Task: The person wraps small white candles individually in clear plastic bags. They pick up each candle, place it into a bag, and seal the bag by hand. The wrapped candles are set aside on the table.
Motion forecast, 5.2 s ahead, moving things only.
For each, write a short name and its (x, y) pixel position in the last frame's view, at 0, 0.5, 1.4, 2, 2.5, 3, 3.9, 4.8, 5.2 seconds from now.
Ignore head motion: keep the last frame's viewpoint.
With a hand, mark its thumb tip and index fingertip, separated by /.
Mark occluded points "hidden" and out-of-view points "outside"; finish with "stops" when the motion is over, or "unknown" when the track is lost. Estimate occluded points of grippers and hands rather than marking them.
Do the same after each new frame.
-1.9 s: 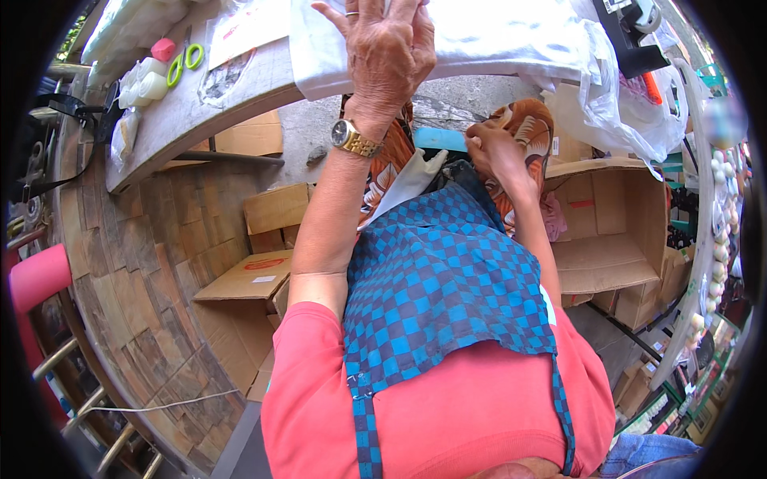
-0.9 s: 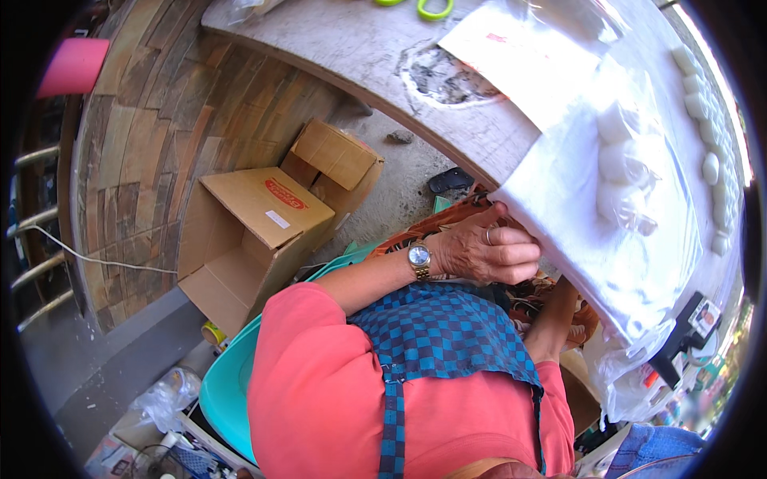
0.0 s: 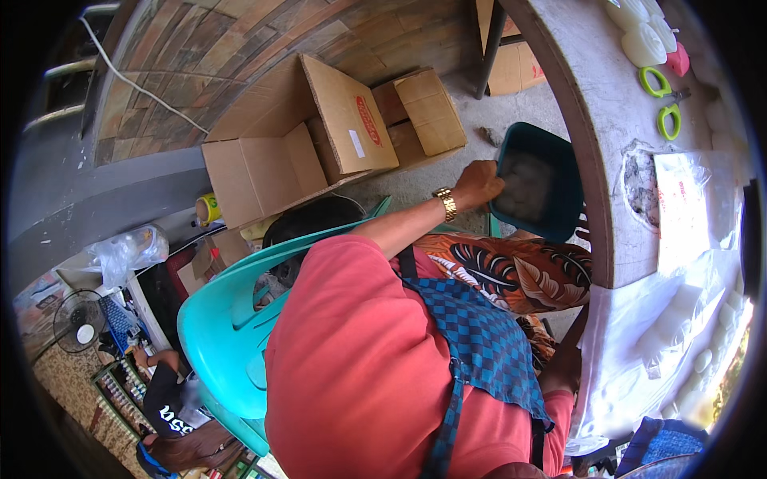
clear plastic bag of white candles: (671, 329) (671, 329) (671, 329) (671, 329) (671, 329) (671, 329) (619, 358) (652, 397) (641, 393)
teal plastic tub: (539, 182) (496, 175) (485, 181) (487, 183) (489, 169) stops
left hand: (499, 181)/(489, 182) (471, 185)/(468, 183) (464, 161)/(463, 162) (488, 142)/(492, 136) (536, 155)/(545, 123) (614, 267)/(646, 281) (613, 353)/(624, 335) (620, 409)/(666, 393) (628, 399)/(664, 381)
right hand: (580, 317)/(584, 309) (583, 332)/(589, 325) (547, 353)/(552, 343) (525, 358)/(534, 348) (578, 407)/(591, 399) (648, 345)/(677, 328) (603, 363)/(618, 380) (645, 422)/(648, 413) (638, 440)/(642, 429)

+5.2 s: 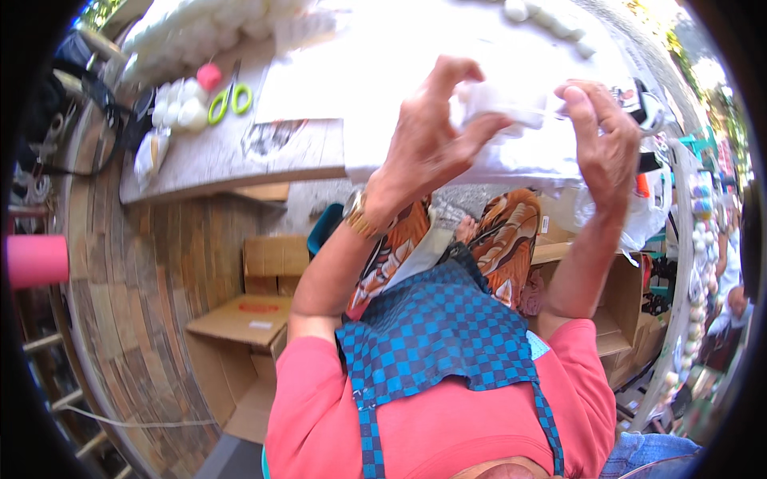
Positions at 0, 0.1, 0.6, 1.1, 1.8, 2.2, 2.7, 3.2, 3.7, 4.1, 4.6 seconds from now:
clear plastic bag of white candles: (503, 105) (514, 103) (502, 116) (527, 116) (495, 127) (511, 138) (498, 129) (510, 147) (524, 149) (523, 154) (521, 167)
left hand: (509, 126)/(479, 73) (507, 128)/(474, 74) (514, 132)/(481, 93) (513, 130)/(489, 49) (494, 161)/(450, 70) (503, 171)/(472, 97) (494, 167)/(491, 114) (504, 173)/(526, 134) (509, 175)/(535, 144) (519, 175)/(542, 146) (506, 193)/(537, 168)
right hand: (581, 94)/(572, 93) (577, 111)/(562, 96) (539, 105)/(535, 88) (566, 81)/(548, 64) (532, 142)/(525, 114) (536, 161)/(524, 126) (523, 181)/(500, 143) (529, 177)/(535, 167) (533, 173)/(555, 141) (542, 173)/(546, 162) (561, 167)/(557, 144)

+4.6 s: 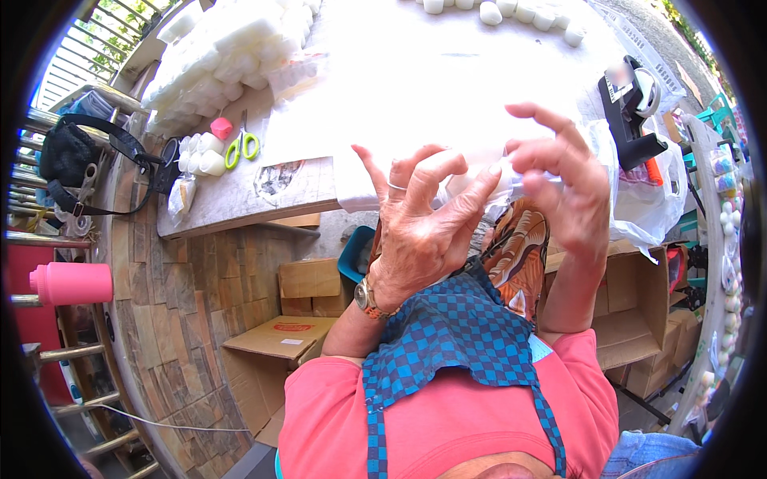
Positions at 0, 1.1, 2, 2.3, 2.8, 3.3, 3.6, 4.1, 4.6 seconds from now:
clear plastic bag of white candles: (477, 180) (489, 151) (493, 156) (497, 159) (477, 116) (414, 121) (411, 129) stops
left hand: (479, 205)/(499, 176) (487, 213)/(504, 190) (492, 211)/(512, 193) (492, 213)/(505, 190) (476, 138)/(492, 114) (421, 146)/(431, 112) (416, 146)/(425, 114) (426, 146)/(373, 75) (412, 149)/(383, 84)
right hand: (523, 170)/(515, 147) (505, 106)/(486, 117) (502, 119)/(491, 123) (500, 130)/(493, 123) (480, 74)/(475, 67) (422, 78)/(408, 79) (443, 117)/(418, 85) (420, 153)/(413, 113) (427, 131)/(426, 124)

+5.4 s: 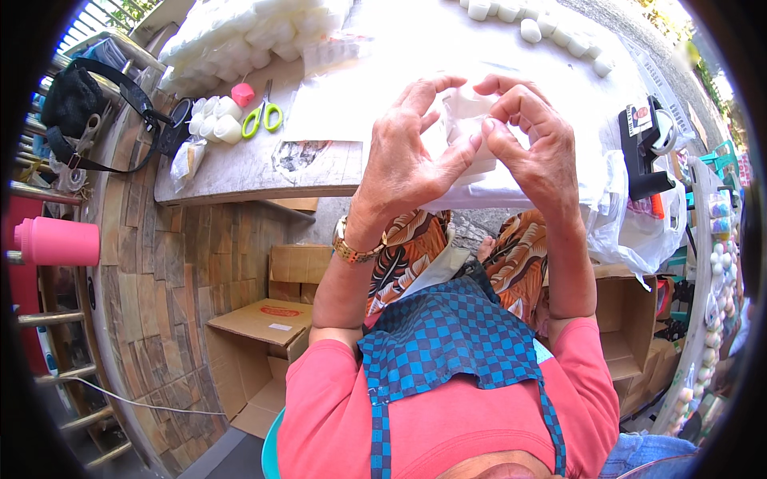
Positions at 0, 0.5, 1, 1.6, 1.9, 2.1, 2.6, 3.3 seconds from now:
clear plastic bag of white candles: (470, 129) (455, 143) (468, 142) (467, 140) (468, 140) (468, 141) stops
strip of clear tape: hidden hidden (658, 156) (661, 158) (666, 182) (658, 182) (673, 168) (646, 203)
left hand: (475, 138)/(464, 83) (447, 137)/(447, 91) (457, 127)/(455, 88) (459, 123)/(457, 86) (459, 126)/(455, 88) (458, 126)/(456, 88) (458, 127)/(455, 88) (455, 125)/(450, 85)
right hand: (487, 125)/(491, 127) (567, 110)/(568, 99) (661, 160)/(664, 159) (668, 165)/(674, 160) (666, 202)/(674, 194) (650, 200)/(661, 193) (682, 181)/(690, 171) (636, 229)/(651, 203)

